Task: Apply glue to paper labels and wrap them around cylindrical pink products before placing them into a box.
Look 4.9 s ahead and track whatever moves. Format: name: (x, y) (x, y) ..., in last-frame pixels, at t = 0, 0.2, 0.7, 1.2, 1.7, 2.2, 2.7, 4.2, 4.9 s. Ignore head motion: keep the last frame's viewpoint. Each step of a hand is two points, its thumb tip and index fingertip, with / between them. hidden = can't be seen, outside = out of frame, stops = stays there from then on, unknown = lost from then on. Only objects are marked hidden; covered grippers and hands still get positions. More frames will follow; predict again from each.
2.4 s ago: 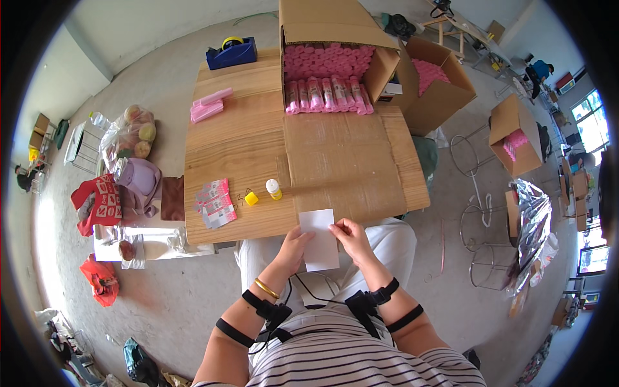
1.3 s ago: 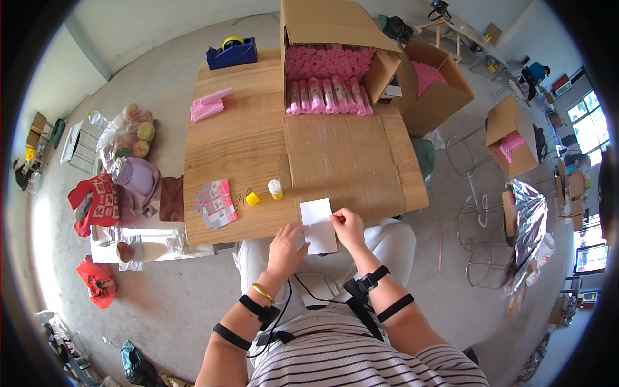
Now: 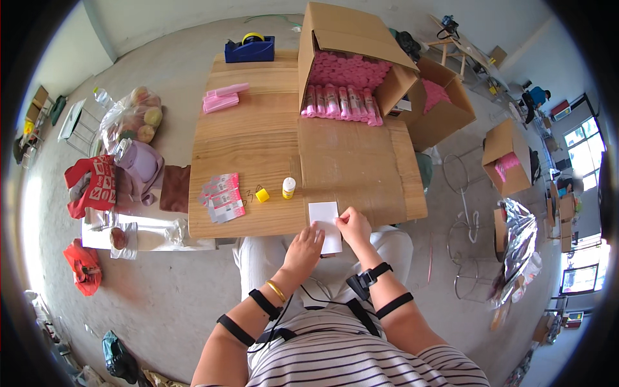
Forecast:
yellow glue stick: (288, 189) (288, 189) (339, 192) (330, 210) (318, 205) (316, 203) (322, 208) (317, 191) (331, 197)
left hand: (316, 253)/(321, 232) (316, 248)/(318, 229) (328, 249)/(325, 230) stops
right hand: (337, 219)/(343, 216) (309, 206)/(314, 196) (334, 200)/(337, 190) (330, 214)/(334, 202) (320, 210)/(320, 199) (318, 208)/(318, 198) (322, 214)/(325, 203) (313, 196)/(319, 188) (327, 204)/(332, 194)

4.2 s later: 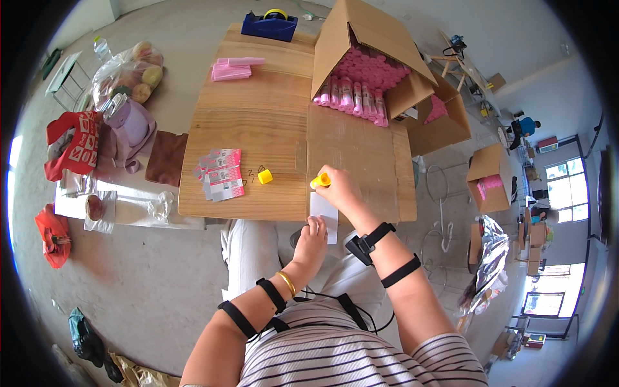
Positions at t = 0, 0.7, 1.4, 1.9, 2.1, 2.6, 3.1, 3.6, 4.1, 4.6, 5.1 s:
yellow glue stick: (321, 181) (333, 189) (332, 196) (336, 205) (338, 214) (347, 188) (332, 189) (335, 195) (339, 205) (320, 207) (341, 213)
right hand: (314, 185)/(321, 178) (326, 195)/(332, 186) (328, 201)/(332, 192) (329, 211)/(334, 200) (333, 219)/(336, 207) (342, 192)/(346, 184) (328, 194)/(332, 186) (329, 201)/(334, 192) (334, 209)/(340, 202) (316, 212)/(323, 203) (337, 219)/(343, 209)

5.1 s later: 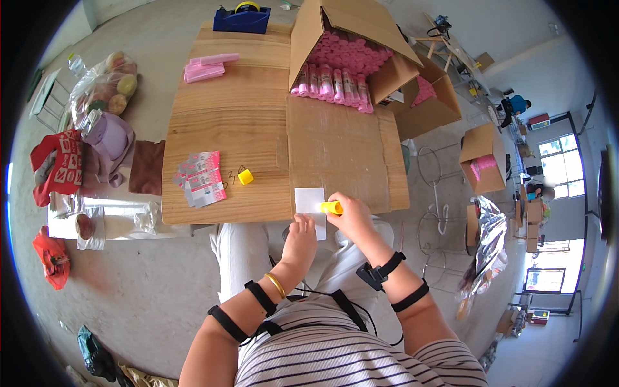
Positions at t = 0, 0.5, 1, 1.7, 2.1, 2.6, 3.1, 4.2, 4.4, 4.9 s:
yellow glue stick: (330, 207) (328, 185) (338, 181) (313, 198) (309, 207) (350, 185) (289, 160) (267, 159) stops
left hand: (305, 238)/(305, 221) (305, 237)/(305, 220) (305, 239)/(306, 220) (304, 237)/(305, 220) (303, 239)/(303, 222) (302, 237)/(302, 218) (311, 242)/(310, 221) (303, 227)/(303, 216) (292, 209)/(292, 202) (195, 76)/(173, 57)
right hand: (327, 213)/(332, 203) (323, 190)/(328, 181) (331, 186)/(336, 178) (306, 204)/(311, 193) (301, 215)/(307, 202) (348, 185)/(348, 183) (279, 169)/(279, 157) (324, 237)/(321, 226) (326, 234)/(326, 226) (360, 230)/(360, 228)

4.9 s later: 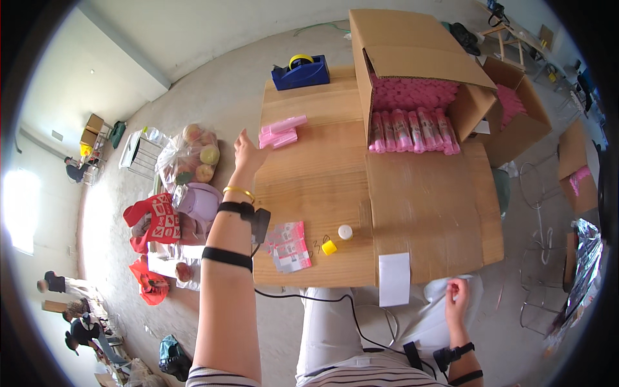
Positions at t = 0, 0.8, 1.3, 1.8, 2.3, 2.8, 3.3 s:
pink roll: (287, 124) (320, 166) (322, 202) (392, 380) outside outside outside
bunch of pink rolls: (279, 139) (310, 183) (313, 205) stops
left hand: (271, 145)/(244, 128) (308, 177)/(306, 163) (307, 195)/(316, 193) (375, 355)/(385, 321) outside/(393, 375) outside outside/(397, 386)
right hand: (450, 287)/(450, 284) (447, 287)/(447, 286) (453, 283)/(453, 282) (408, 367)/(415, 345) outside outside outside

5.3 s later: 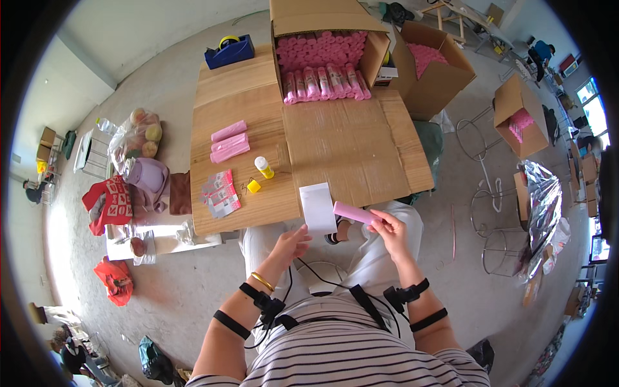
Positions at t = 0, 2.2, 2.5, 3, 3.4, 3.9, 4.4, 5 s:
pink roll: (356, 214) (305, 228) (282, 230) (274, 240) (284, 256) (288, 267) (286, 277) (281, 276)
white and pink paper label: (318, 209) (300, 207) (284, 205) (271, 224) (279, 239) (285, 260) (284, 270) (285, 271)
left hand: (307, 225)/(314, 235) (301, 238)/(298, 219) (283, 236)/(285, 229) (272, 234)/(274, 231) (263, 256)/(264, 246) (263, 265)/(263, 263) (264, 276)/(258, 273) (260, 272)/(256, 270)
right hand: (372, 223)/(370, 212) (336, 226)/(331, 221) (317, 231)/(322, 230) (304, 246)/(293, 224) (301, 263)/(304, 248) (302, 270)/(308, 263) (304, 278)/(305, 271) (304, 268)/(295, 263)

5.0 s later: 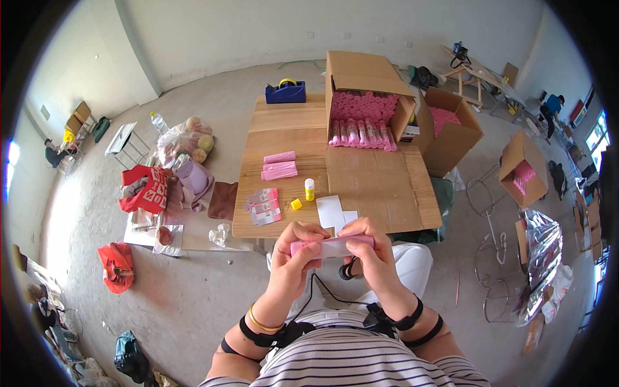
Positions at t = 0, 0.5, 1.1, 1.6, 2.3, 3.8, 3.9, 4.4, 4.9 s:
pink roll: (332, 248) (338, 254) (339, 263) (341, 261) (330, 249) (327, 218) (334, 222) (335, 212) (337, 220)
white and pink paper label: (333, 248) (339, 253) (342, 262) (344, 262) (334, 251) (326, 218) (333, 220) (337, 206) (338, 217)
left hand: (316, 243)/(313, 241) (326, 257)/(325, 249) (337, 276)/(333, 262) (331, 272)/(330, 262) (320, 251)/(320, 242) (314, 204)/(306, 178) (321, 204)/(319, 179) (320, 203)/(337, 206) (324, 207)/(340, 214)
right hand: (351, 242)/(344, 239) (361, 250)/(348, 249) (373, 256)/(358, 258) (372, 262)/(357, 257) (353, 262)/(350, 243) (349, 232)/(350, 219) (343, 227)/(337, 216) (331, 218)/(344, 191) (359, 185)/(350, 189)

